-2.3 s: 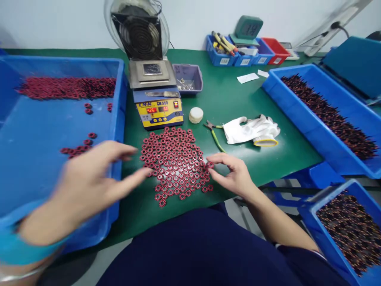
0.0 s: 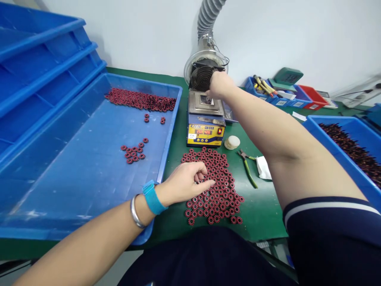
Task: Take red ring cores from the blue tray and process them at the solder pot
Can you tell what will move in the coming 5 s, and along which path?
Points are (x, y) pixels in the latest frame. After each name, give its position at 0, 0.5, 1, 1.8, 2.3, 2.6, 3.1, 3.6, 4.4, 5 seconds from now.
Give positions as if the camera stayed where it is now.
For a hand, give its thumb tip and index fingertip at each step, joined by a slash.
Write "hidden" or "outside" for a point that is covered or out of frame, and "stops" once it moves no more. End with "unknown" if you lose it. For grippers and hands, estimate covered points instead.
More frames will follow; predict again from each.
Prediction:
red ring core: (208, 97) (208, 90) (204, 153) hidden hidden (121, 163) stops
red ring core: hidden hidden hidden (241, 197) (252, 176) (236, 120) (197, 104) (177, 152) (199, 120) (181, 150)
left hand: (214, 183)/(205, 181) (214, 182)/(206, 180) (214, 164)/(204, 156) unknown
right hand: (205, 93)/(209, 88) (208, 89)/(212, 86) (205, 155)/(208, 151) (247, 203)/(247, 197) (253, 182)/(251, 175) (238, 123)/(234, 118) (190, 99)/(196, 102) (170, 158)/(173, 152) (199, 115)/(203, 115) (181, 155)/(182, 148)

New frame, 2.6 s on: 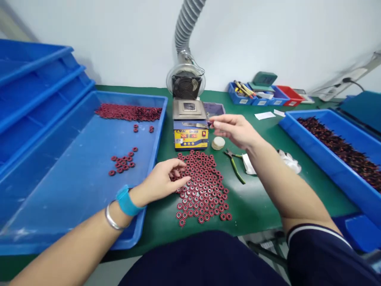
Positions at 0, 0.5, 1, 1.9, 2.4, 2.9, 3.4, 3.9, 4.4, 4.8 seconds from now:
red ring core: (211, 122) (175, 112) (158, 156) (176, 125) (161, 153) (168, 149) (168, 153) (174, 145) (192, 99) (190, 102)
left hand: (191, 178)/(188, 170) (180, 160)/(175, 150) (151, 151)/(160, 131) (162, 151)/(172, 152) (164, 154)/(158, 163) (126, 146)/(138, 159) (159, 153)/(159, 161) (157, 151)/(160, 153) (181, 174)/(180, 173) (181, 175)/(180, 174)
right hand: (211, 125)/(210, 121) (168, 108)/(174, 110) (148, 161)/(153, 156) (172, 121)/(179, 121) (158, 157)/(163, 152) (166, 150)/(171, 147) (164, 153)/(170, 154) (171, 145)/(176, 146) (192, 98)/(195, 98) (190, 100)/(191, 92)

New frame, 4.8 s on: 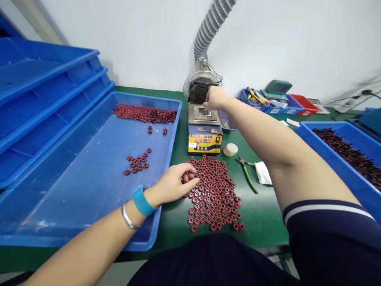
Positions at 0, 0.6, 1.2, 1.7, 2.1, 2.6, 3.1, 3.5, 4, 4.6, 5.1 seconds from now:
red ring core: (205, 106) (204, 109) (202, 119) (198, 170) (112, 178) hidden hidden hidden hidden hidden hidden
cluster of red ring cores: (139, 162) (139, 162) (139, 162) (139, 162) (139, 162) (140, 163) (161, 130) (164, 129) (164, 129) (165, 133) (161, 130)
left hand: (197, 180)/(196, 178) (198, 180)/(196, 177) (197, 171)/(194, 166) (203, 173)/(196, 169) (119, 178)/(115, 176) (140, 177)/(125, 161) (165, 136)/(151, 126) (162, 164)/(155, 153) (163, 147)/(160, 145) (167, 139)/(161, 134) (164, 140)/(165, 136)
right hand: (205, 105)/(207, 97) (203, 109)/(205, 100) (195, 117)/(201, 119) (200, 175)/(199, 168) (269, 189)/(272, 184) (267, 209)/(269, 205) (268, 213)/(268, 210) (270, 213)/(269, 214) (252, 226)/(248, 213) (240, 231)/(242, 225) (242, 230)/(243, 226)

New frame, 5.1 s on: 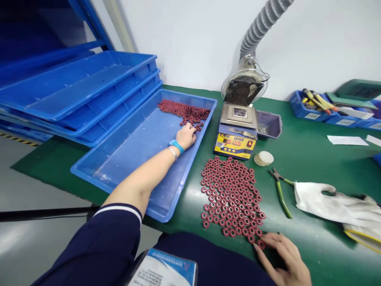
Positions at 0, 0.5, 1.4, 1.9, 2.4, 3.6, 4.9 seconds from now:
red ring core: (261, 244) (266, 241) (259, 169) (240, 178) (245, 177) (243, 100) (238, 99)
left hand: (194, 135)/(195, 131) (194, 130)/(192, 130) (248, 190)/(239, 179) (246, 179)/(225, 185) (219, 153)/(214, 169) (233, 172)/(223, 173) (233, 174)/(224, 173)
right hand: (259, 247)/(261, 242) (268, 244)/(270, 240) (266, 170)/(257, 167) (242, 177)/(238, 184) (251, 176)/(244, 176) (243, 99)/(248, 94) (235, 99)/(240, 100)

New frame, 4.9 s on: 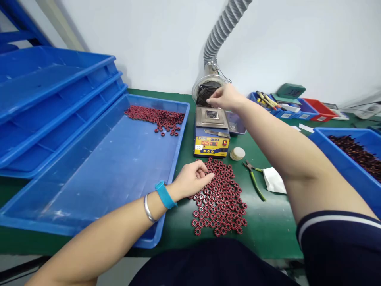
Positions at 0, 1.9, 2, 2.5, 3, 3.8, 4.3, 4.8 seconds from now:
red ring core: (208, 103) (160, 141) stops
red ring core: hidden (244, 218) (244, 219) (241, 181) (217, 182) (219, 184) (230, 152) (219, 102)
left hand: (215, 176)/(207, 176) (162, 148)/(157, 141) unknown
right hand: (206, 103)/(210, 104) (244, 224)/(245, 217) (244, 225)/(246, 220) (242, 186)/(240, 179) (216, 198)/(215, 192) (218, 189)/(223, 189) (226, 156)/(230, 150) (215, 98)/(221, 101)

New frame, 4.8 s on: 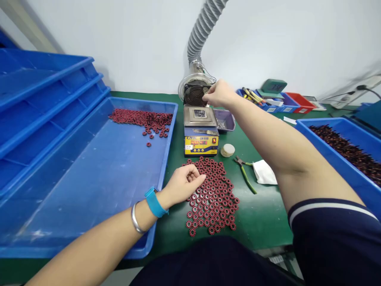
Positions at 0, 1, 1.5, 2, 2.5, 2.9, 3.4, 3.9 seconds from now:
red ring core: (205, 100) (197, 110) (197, 108) (199, 165) (144, 147) (151, 146) stops
red ring core: hidden hidden hidden hidden (238, 200) (237, 198) (234, 189) (216, 184)
left hand: (207, 176)/(197, 181) (208, 183)/(200, 185) (208, 180)/(201, 180) (206, 169)/(197, 167) (147, 150)/(143, 148) (155, 151)/(149, 144) (222, 203)/(211, 183) (213, 181)/(201, 197)
right hand: (201, 97)/(207, 100) (194, 109)/(197, 104) (192, 109)/(197, 106) (199, 171)/(197, 168) (248, 191)/(249, 188) (238, 202)/(237, 197) (230, 194)/(232, 190) (216, 188)/(217, 187)

